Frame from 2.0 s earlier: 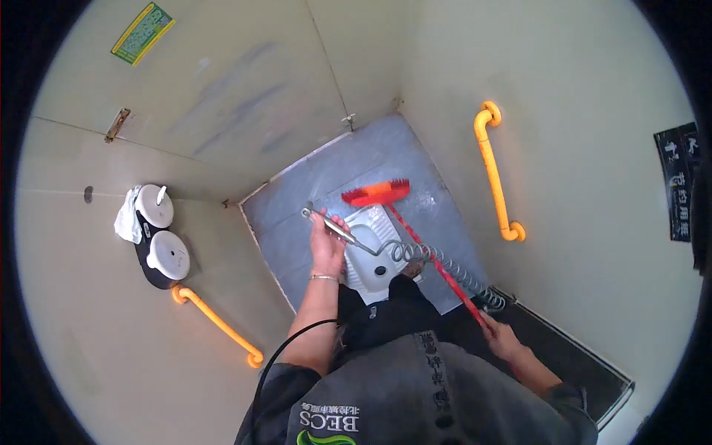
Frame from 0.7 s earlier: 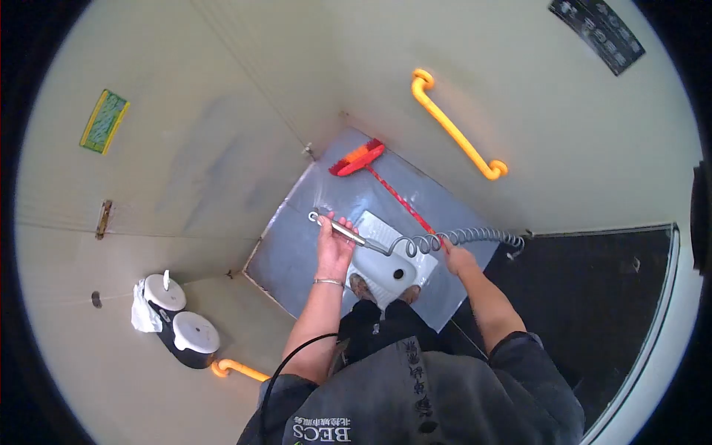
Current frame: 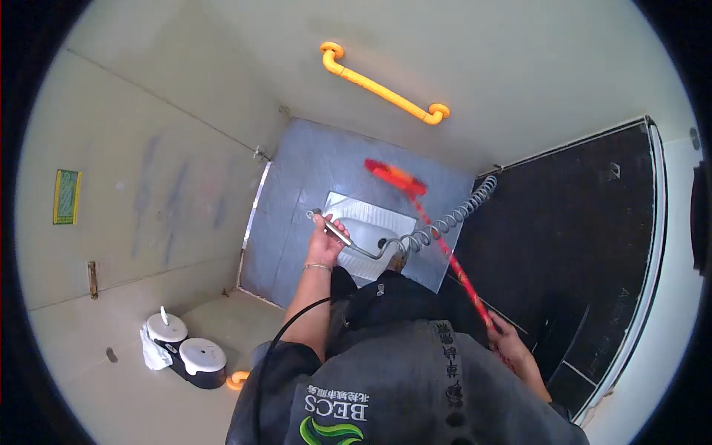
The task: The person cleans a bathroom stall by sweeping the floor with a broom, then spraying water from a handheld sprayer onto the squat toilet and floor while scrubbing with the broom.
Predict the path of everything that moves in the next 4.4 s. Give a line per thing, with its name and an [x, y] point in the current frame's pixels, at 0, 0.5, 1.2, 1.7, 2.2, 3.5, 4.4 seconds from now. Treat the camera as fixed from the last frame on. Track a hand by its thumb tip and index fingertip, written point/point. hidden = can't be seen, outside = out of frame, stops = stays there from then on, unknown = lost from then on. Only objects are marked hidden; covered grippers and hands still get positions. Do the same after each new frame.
red and orange broom: [445, 249] [400, 276] [402, 255] [333, 189] [376, 181] [323, 143] [343, 163]
metal handheld sprayer with coiled hose: [333, 229] [308, 226] [268, 201] [266, 198] [256, 155] [239, 144] [256, 149]
left hand: [315, 215]/[331, 217] [301, 209]/[314, 217] [252, 189]/[267, 190] [249, 187]/[264, 187] [242, 146]/[255, 145] [224, 138]/[238, 133] [243, 139]/[256, 139]
right hand: [487, 332]/[489, 314] [397, 358]/[408, 345] [396, 320]/[403, 302] [368, 237]/[368, 226] [441, 244]/[441, 230] [383, 170]/[376, 162] [391, 200]/[392, 189]

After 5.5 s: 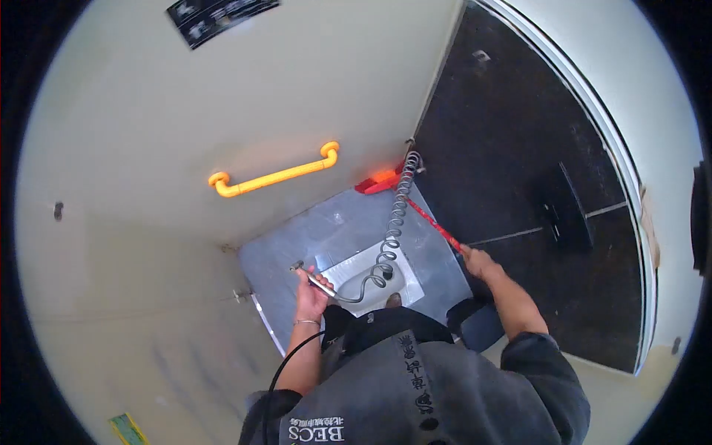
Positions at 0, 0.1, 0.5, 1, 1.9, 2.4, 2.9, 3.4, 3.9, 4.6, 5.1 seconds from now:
red and orange broom: [431, 220] [439, 224] [432, 303] [423, 330] [418, 356] [389, 385] [346, 395] [316, 352] [325, 342] [326, 346] [344, 344]
metal handheld sprayer with coiled hose: [315, 281] [319, 283] [313, 266] [304, 239] [332, 288] [342, 314] [317, 304] [287, 281] [287, 279] [296, 280] [314, 279]
left hand: [298, 270]/[313, 268] [302, 270]/[319, 268] [300, 248]/[315, 253] [302, 220]/[316, 229] [338, 296]/[333, 299] [345, 323]/[337, 319] [316, 313]/[312, 309] [284, 290]/[287, 283] [283, 290]/[287, 282] [294, 290]/[292, 285] [312, 288]/[311, 283]
right hand: [465, 254]/[462, 245] [473, 259]/[470, 250] [444, 380]/[448, 368] [406, 395]/[414, 384] [390, 400]/[399, 393] outside/[374, 442] [302, 427]/[311, 424] [248, 406]/[240, 398] [290, 355]/[282, 356] [287, 366]/[277, 369] [303, 362]/[298, 366]

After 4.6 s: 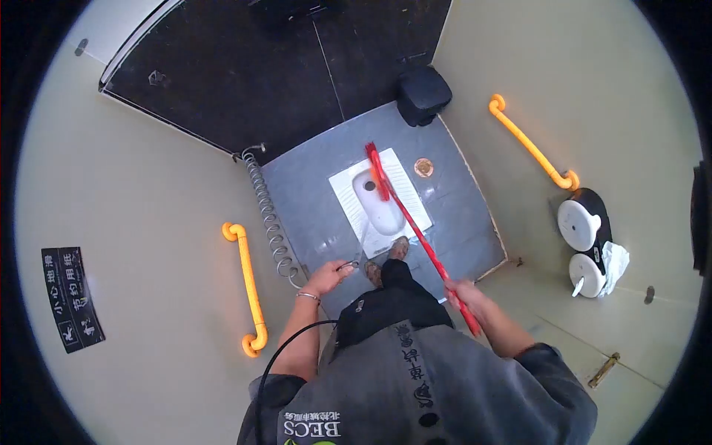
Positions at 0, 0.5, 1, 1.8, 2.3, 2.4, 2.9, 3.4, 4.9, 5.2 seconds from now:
red and orange broom: [421, 237] [420, 218] [409, 224] [434, 238] [463, 247] [451, 253] [459, 183] [466, 253] [397, 306] [345, 273]
metal handheld sprayer with coiled hose: [344, 266] [344, 247] [327, 242] [341, 227] [331, 225] [333, 228] [337, 213] [332, 222] [352, 157] [342, 145]
left hand: [353, 269]/[351, 271] [352, 249]/[350, 252] [334, 244]/[332, 249] [344, 229]/[341, 238] [337, 226]/[335, 235] [338, 229]/[336, 236] [343, 214]/[342, 220] [337, 226]/[338, 231] [352, 159]/[350, 166] [342, 147]/[338, 155]
right hand: [446, 281]/[450, 293] [442, 263]/[446, 270] [459, 274]/[463, 278] [462, 342]/[463, 350] [446, 305]/[450, 307] [444, 320]/[447, 319] [482, 239]/[487, 243] [465, 314]/[463, 326] [336, 335]/[328, 340] [289, 308]/[280, 313]

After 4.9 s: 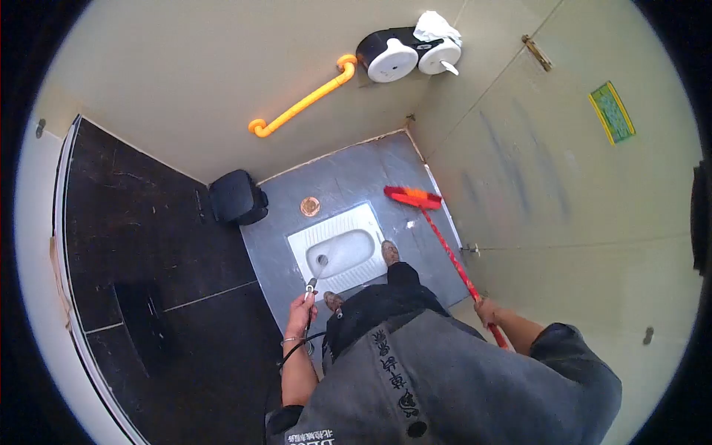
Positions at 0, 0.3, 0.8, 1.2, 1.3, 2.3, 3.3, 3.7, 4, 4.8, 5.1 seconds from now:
red and orange broom: [449, 253] [420, 306] [462, 311] [437, 325] [403, 329] [377, 332] [362, 357] [376, 329] [400, 319] [400, 222] [356, 221]
metal handheld sprayer with coiled hose: [308, 293] [295, 300] [294, 293] [281, 288] [270, 287] [257, 299] [263, 305] [268, 294] [270, 284] [318, 323] [303, 333]
left hand: [311, 294]/[317, 295] [298, 301]/[304, 304] [297, 294]/[304, 294] [283, 291]/[290, 292] [273, 288]/[280, 290] [260, 298]/[267, 301] [265, 306]/[270, 309] [270, 295]/[276, 298] [271, 284]/[278, 286] [322, 325]/[327, 324] [307, 331]/[311, 330]
right hand: [473, 309]/[478, 316] [451, 356]/[455, 364] [480, 360]/[478, 371] [438, 373]/[442, 374] [420, 388]/[424, 386] [420, 406]/[426, 403] [367, 406]/[371, 406] [391, 407]/[395, 403] [409, 368]/[412, 364] [439, 260]/[441, 259] [426, 248]/[418, 241]

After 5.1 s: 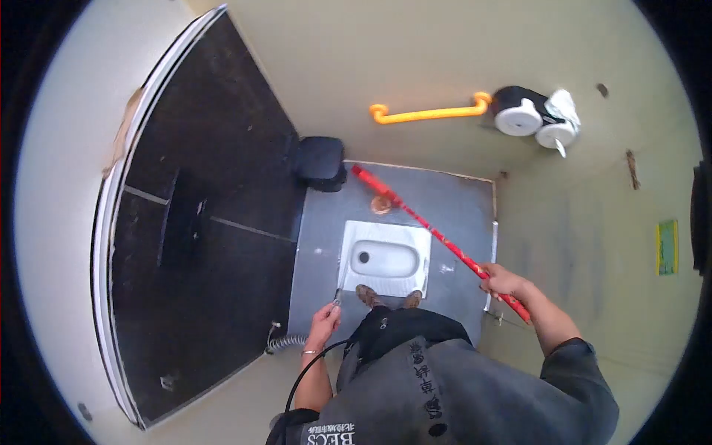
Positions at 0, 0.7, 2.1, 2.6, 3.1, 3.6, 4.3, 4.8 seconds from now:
red and orange broom: [438, 236] [362, 244] [436, 177] [438, 174] [436, 176] [464, 172] [454, 174] [459, 166]
metal handheld sprayer with coiled hose: [333, 307] [313, 322] [374, 289] [370, 300] [378, 284] [391, 277] [380, 292] [380, 296]
left hand: [338, 307]/[341, 309] [316, 322]/[322, 325] [385, 294]/[377, 285] [378, 303]/[381, 302] [387, 295]/[380, 286] [397, 283]/[400, 291] [387, 298]/[390, 299] [389, 298]/[385, 290]
right hand: [483, 288]/[478, 279] [426, 270]/[409, 248] [523, 181]/[500, 168] [520, 180]/[499, 170] [509, 192]/[510, 187] [524, 189]/[520, 186] [522, 194]/[524, 189] [543, 174]/[548, 169]

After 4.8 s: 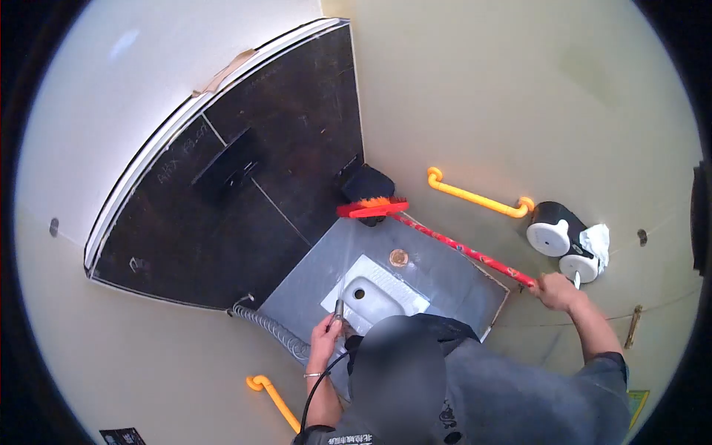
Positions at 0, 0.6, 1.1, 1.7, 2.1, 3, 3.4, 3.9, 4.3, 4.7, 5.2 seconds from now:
red and orange broom: [462, 248] [421, 217] [404, 238] [369, 288] [359, 332] [394, 319] [389, 358] [440, 302] [434, 261] [447, 286] [399, 308]
metal handheld sprayer with coiled hose: [336, 315] [325, 320] [327, 347] [327, 387] [329, 400] [362, 406] [384, 408] [394, 401] [378, 359] [351, 336] [335, 300]
left hand: [342, 321]/[343, 314] [330, 328]/[329, 321] [334, 348]/[330, 343] [332, 387]/[329, 383] [333, 400]/[330, 397] [373, 404]/[362, 407] [394, 407]/[380, 412] [401, 399]/[388, 404] [386, 362]/[379, 366] [356, 339]/[351, 342] [337, 302]/[336, 308]
right hand: [533, 290]/[542, 288] [483, 248]/[495, 250] [484, 271]/[495, 267] [424, 305]/[412, 296] [423, 334]/[410, 328] [455, 283]/[443, 285] [434, 320]/[417, 330] [486, 258]/[469, 265] [494, 266]/[482, 259] [493, 328]/[490, 320] [458, 395]/[456, 383]

